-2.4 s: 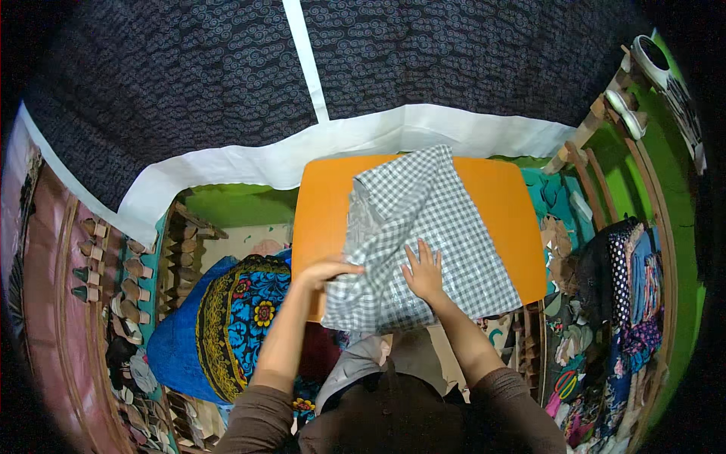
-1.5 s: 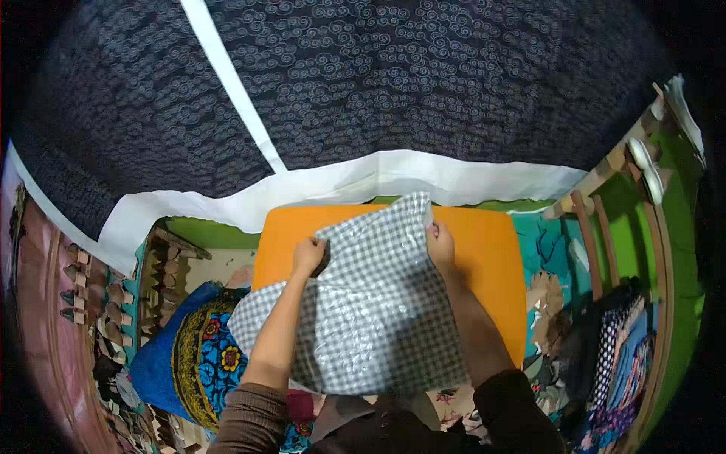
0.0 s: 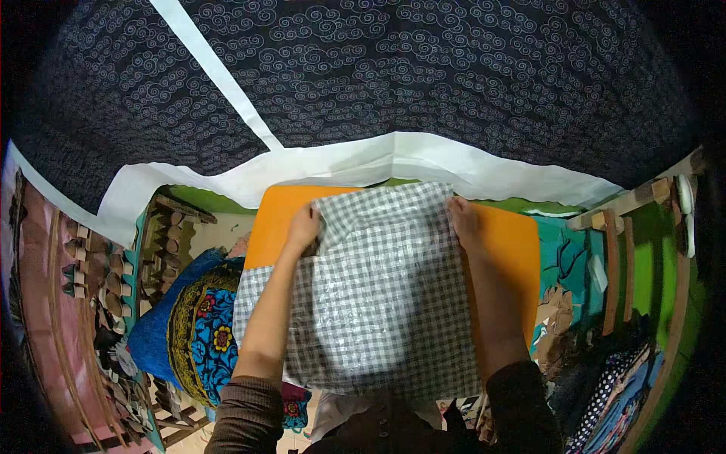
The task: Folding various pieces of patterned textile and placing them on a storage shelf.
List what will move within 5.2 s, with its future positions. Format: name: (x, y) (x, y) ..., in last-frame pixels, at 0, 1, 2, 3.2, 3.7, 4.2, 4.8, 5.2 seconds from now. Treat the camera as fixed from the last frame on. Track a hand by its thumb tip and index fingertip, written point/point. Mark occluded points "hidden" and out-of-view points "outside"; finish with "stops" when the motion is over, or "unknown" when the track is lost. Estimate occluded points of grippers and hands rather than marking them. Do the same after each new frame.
gray and white checkered cloth: (379, 291) (362, 297) (374, 305) (369, 293) (360, 265) (327, 267) (353, 340) (327, 248)
left hand: (319, 210)/(311, 214) (306, 309)/(296, 288) (327, 250)/(312, 227) (318, 255)/(318, 261) (258, 149)/(260, 147) (212, 184)/(214, 169) (255, 302)/(253, 289) (150, 120)/(150, 107)
right hand: (448, 197)/(445, 207) (405, 306)/(415, 287) (455, 333)/(478, 323) (417, 281)/(422, 263) (457, 131)/(448, 128) (487, 168)/(507, 133) (478, 315)/(481, 301) (543, 95)/(532, 70)

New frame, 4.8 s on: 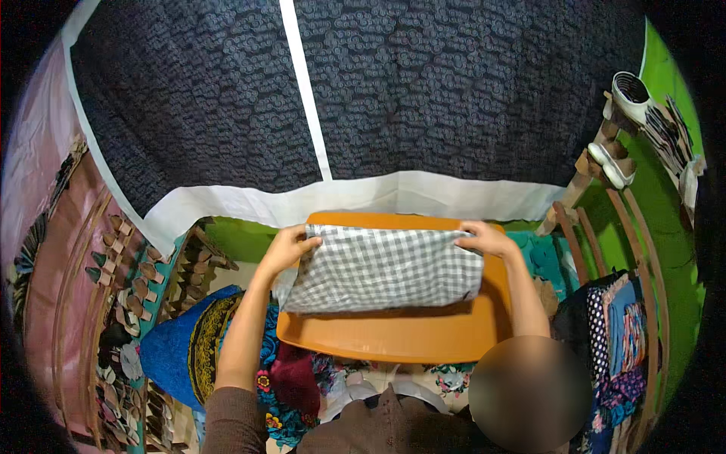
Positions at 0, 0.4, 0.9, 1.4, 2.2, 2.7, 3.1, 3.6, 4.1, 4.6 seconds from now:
gray and white checkered cloth: (383, 268) (373, 194) (398, 240) (385, 308) (385, 300) (378, 299) (377, 296) (378, 301) (379, 305) (385, 310)
left hand: (323, 240)/(319, 238) (304, 122)/(300, 118) (332, 304)/(326, 293) (352, 388)/(335, 388) (331, 270)/(322, 266) (355, 323)/(346, 308) (384, 344)/(380, 319) (426, 349)/(428, 330) (430, 344)/(434, 332) (390, 345)/(385, 333)
right hand: (457, 243)/(459, 240) (456, 123)/(452, 115) (475, 282)/(466, 278) (464, 361)/(458, 357) (441, 257)/(443, 250) (424, 310)/(426, 294) (435, 315)/(440, 298) (431, 334)/(442, 317) (421, 316)/(422, 314) (446, 315)/(446, 308)

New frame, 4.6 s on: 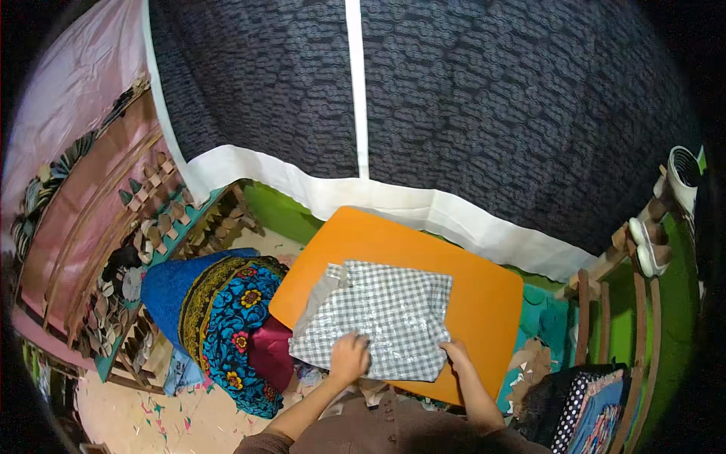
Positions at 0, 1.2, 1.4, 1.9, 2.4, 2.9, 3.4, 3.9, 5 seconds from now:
gray and white checkered cloth: (380, 320) (388, 319) (401, 325) (412, 315) (417, 317) (414, 312) (408, 305) (411, 305) (391, 301)
left hand: (369, 354)/(369, 341) (354, 282)/(348, 268) (362, 281)/(355, 272) (346, 289)/(359, 275) (357, 299)/(371, 297) (370, 277)/(362, 275) (352, 297)/(348, 284) (386, 327)/(386, 309) (367, 332)/(370, 330)
right hand: (436, 346)/(439, 340) (434, 358)/(454, 363) (445, 338)/(461, 334) (442, 370)/(448, 352) (420, 379)/(416, 364) (456, 338)/(452, 340) (461, 313)/(463, 308) (424, 330)/(433, 314) (432, 289)/(451, 272)

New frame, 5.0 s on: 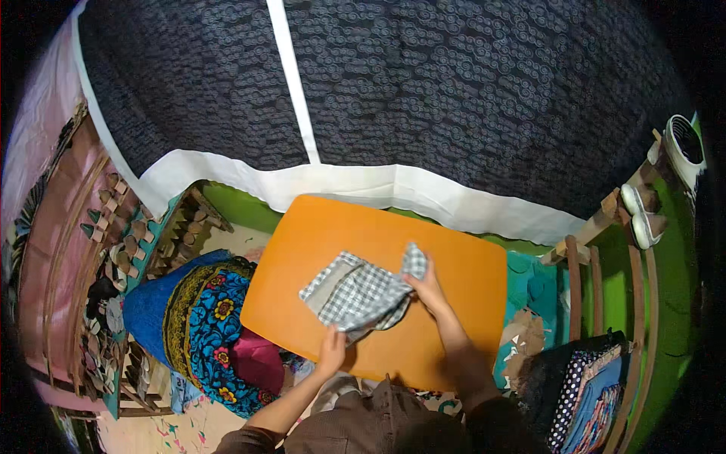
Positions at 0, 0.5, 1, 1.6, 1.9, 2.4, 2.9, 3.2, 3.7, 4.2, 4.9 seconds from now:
gray and white checkered cloth: (361, 295) (340, 280) (345, 280) (342, 286) (340, 291) (353, 293) (336, 308) (346, 305) (345, 309) (334, 304) (334, 315)
left hand: (340, 333)/(344, 329) (328, 317)/(310, 297) (331, 317)/(328, 295) (337, 335)/(345, 319) (335, 352)/(339, 327) (342, 286)/(329, 261) (335, 284)/(339, 280) (319, 267)/(314, 258) (337, 324)/(333, 298) (349, 345)/(358, 326) (312, 323)/(299, 305)
right hand: (403, 275)/(423, 252) (343, 303)/(349, 281) (341, 320)/(346, 300) (399, 270)/(400, 266) (409, 280)/(419, 269) (368, 301)/(379, 284) (355, 300)/(362, 270) (373, 292)/(381, 279) (380, 311)/(394, 301) (371, 333)/(371, 328) (351, 319)/(349, 318)

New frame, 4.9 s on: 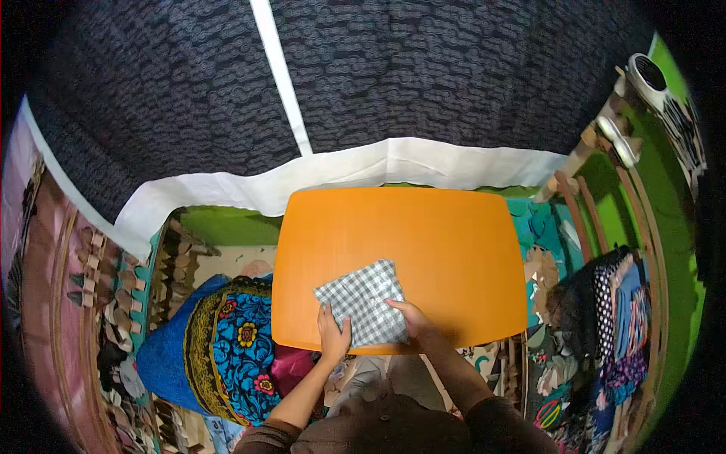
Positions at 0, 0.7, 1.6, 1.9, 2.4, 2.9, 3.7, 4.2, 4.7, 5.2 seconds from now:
gray and white checkered cloth: (365, 303) (485, 322) (577, 426) (605, 386) (638, 318) (610, 319) (620, 312) (634, 303) (641, 305) (639, 309)
left hand: (346, 319)/(326, 305) (447, 297)/(452, 294) (594, 386)/(584, 389) (616, 344)/(612, 335) (635, 273)/(633, 269) (617, 280)/(611, 273) (619, 263)/(620, 258) (628, 251)/(623, 254) (620, 283)/(632, 282) (605, 322)/(620, 305)
right hand: (386, 301)/(381, 302) (517, 337)/(501, 326) (577, 453)/(574, 437) (604, 414)/(603, 403) (643, 349)/(649, 359) (618, 349)/(624, 342) (627, 345)/(638, 354) (626, 349)/(634, 333) (627, 345)/(639, 330) (605, 337)/(622, 331)

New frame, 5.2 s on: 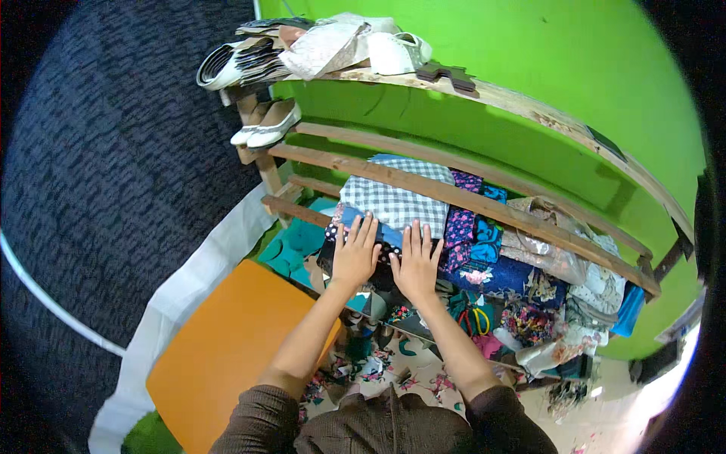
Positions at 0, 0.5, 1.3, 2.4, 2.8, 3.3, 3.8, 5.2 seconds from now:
left hand: (378, 248)/(374, 222) (330, 366)/(312, 353) outside outside outside outside outside outside
right hand: (395, 255)/(408, 230) (341, 357)/(338, 333) outside outside outside outside (313, 439)/(314, 436) outside

